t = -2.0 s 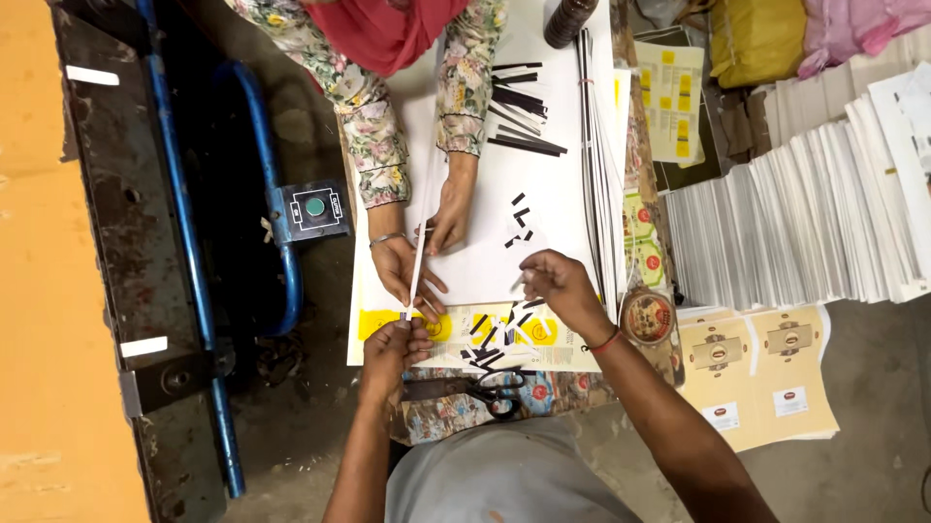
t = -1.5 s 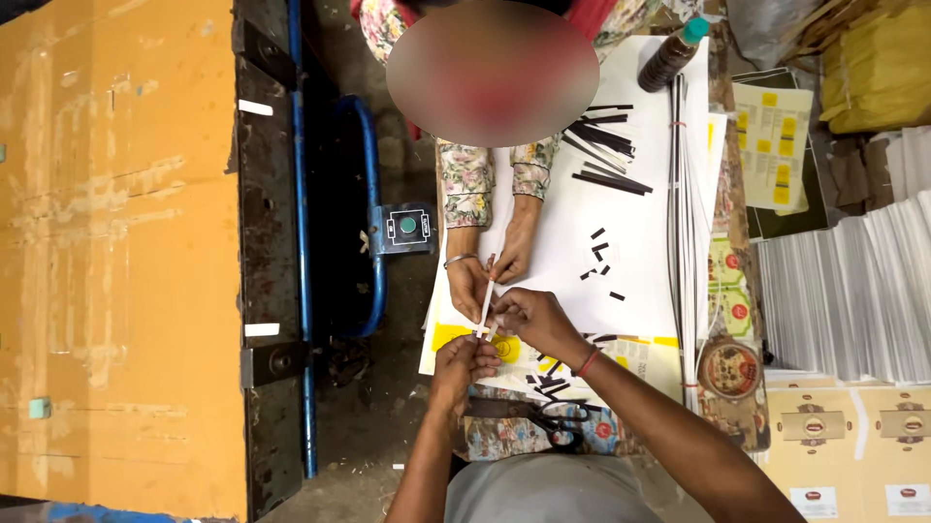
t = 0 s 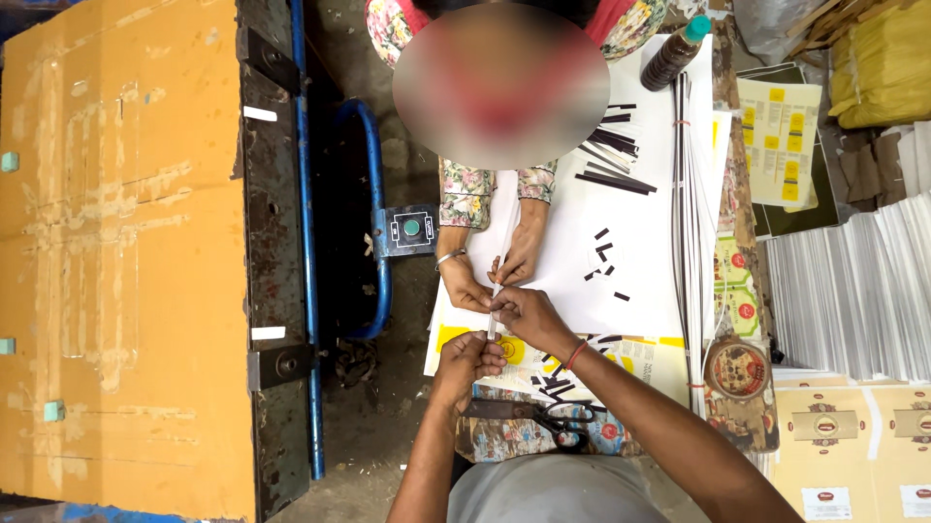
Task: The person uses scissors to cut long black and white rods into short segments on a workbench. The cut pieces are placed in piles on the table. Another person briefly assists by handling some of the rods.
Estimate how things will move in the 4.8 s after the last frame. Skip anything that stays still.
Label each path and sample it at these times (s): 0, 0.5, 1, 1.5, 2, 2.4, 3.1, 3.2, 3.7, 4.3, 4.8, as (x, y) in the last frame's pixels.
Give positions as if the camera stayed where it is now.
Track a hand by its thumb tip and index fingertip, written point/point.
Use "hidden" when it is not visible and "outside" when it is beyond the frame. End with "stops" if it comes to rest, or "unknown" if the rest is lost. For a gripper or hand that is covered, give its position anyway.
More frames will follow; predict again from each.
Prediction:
large black-handled scissors: (535, 414) (535, 414) (535, 414) (535, 414) (532, 410) (570, 410) (520, 335) stops
long flat white rod: (503, 259) (505, 255) (510, 251) (507, 252) (509, 250) (496, 251) stops
right hand: (493, 315)/(494, 309) (493, 315)/(495, 308) (497, 314)/(495, 309) (526, 328)/(521, 311) (566, 427)/(546, 404) (604, 437)/(611, 442) (543, 362)/(557, 365) (540, 359)/(556, 362) (544, 357)/(549, 362) (537, 358)/(556, 362) (548, 378)/(555, 358)

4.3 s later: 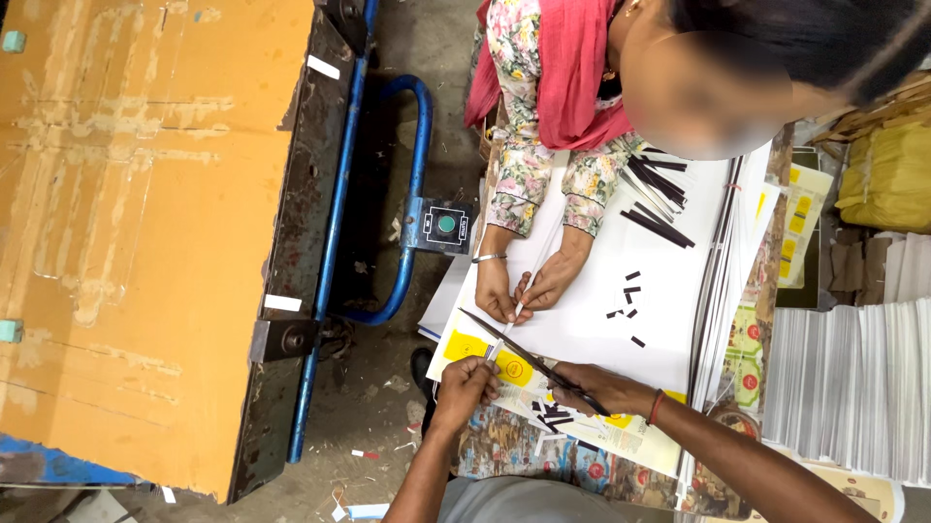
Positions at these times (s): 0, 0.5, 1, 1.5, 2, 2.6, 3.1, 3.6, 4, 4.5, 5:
large black-handled scissors: (535, 362) (537, 367) (675, 407) (705, 424) (711, 442) stops
long flat white rod: (535, 272) (535, 275) (563, 287) stops
pile of black and white cut pieces: (553, 413) (553, 413) (553, 413) (585, 381) (559, 400) (540, 403) (550, 383) (590, 338) (603, 259) (579, 264) (579, 264)
left hand: (485, 366)/(497, 374) (487, 367)/(497, 376) (505, 396)/(507, 388) (559, 401)/(565, 395) (527, 409)/(550, 380) (493, 404)/(495, 375) (490, 405)/(496, 377) (492, 404)/(495, 377) (487, 407)/(491, 376) (490, 405)/(495, 378) (496, 403)/(499, 375)
right hand: (551, 391)/(564, 396) (556, 413)/(564, 392) (641, 447)/(662, 442) (637, 454)/(658, 430) (567, 404)/(583, 371) (516, 397)/(540, 359) (524, 386)/(535, 381) (572, 324)/(566, 336) (610, 242)/(587, 254) (586, 251)/(579, 248) (596, 285)/(611, 263)

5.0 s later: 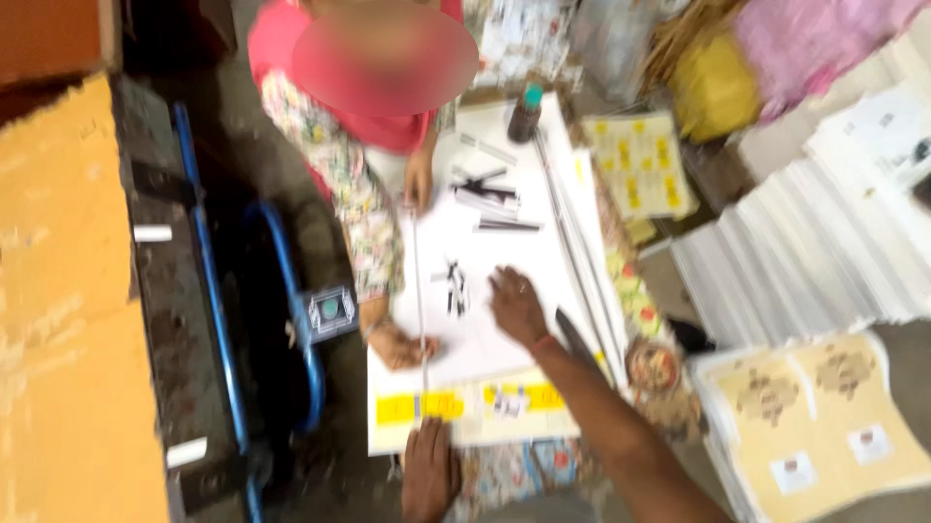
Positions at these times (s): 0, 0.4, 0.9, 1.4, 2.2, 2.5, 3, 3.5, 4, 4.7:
left hand: (452, 448)/(442, 420) (447, 440)/(441, 413) (468, 415)/(471, 388) (475, 423)/(481, 409) (477, 427)/(480, 411) (475, 415)/(478, 397) (457, 411)/(453, 389) (490, 397)/(500, 377) (490, 406)/(491, 401) (354, 475)/(351, 466)
right hand: (489, 299)/(491, 275) (532, 385)/(528, 358) (500, 427)/(510, 386) (501, 421)/(497, 409) (500, 424)/(494, 412) (495, 412)/(491, 403) (470, 323)/(476, 322) (516, 416)/(509, 391) (518, 412)/(513, 404) (490, 369)/(494, 364)

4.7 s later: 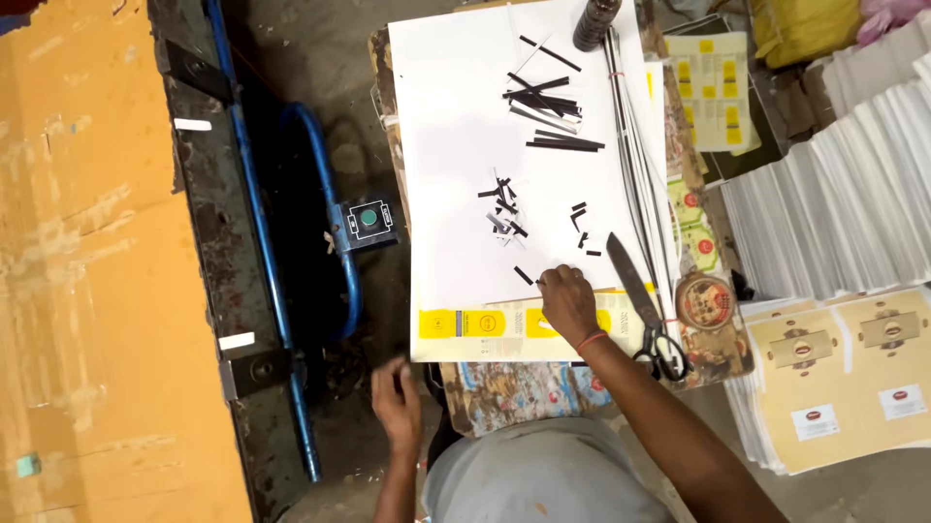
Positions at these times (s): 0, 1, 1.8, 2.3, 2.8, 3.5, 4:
small cluster of short black pieces: (582, 227) (582, 227) (582, 227) (578, 222) (532, 327) (510, 362) (516, 366)
left hand: (404, 369)/(401, 361) (487, 331)/(493, 311) (506, 280)/(510, 274) (496, 294)/(511, 269) (517, 275)/(519, 248) (448, 417)/(447, 407) (423, 472)/(424, 461)
right hand: (540, 289)/(546, 286) (552, 329)/(555, 326) (541, 299)/(533, 285) (558, 240)/(566, 213) (530, 350)/(519, 322) (528, 355)/(526, 343) (531, 350)/(533, 340)

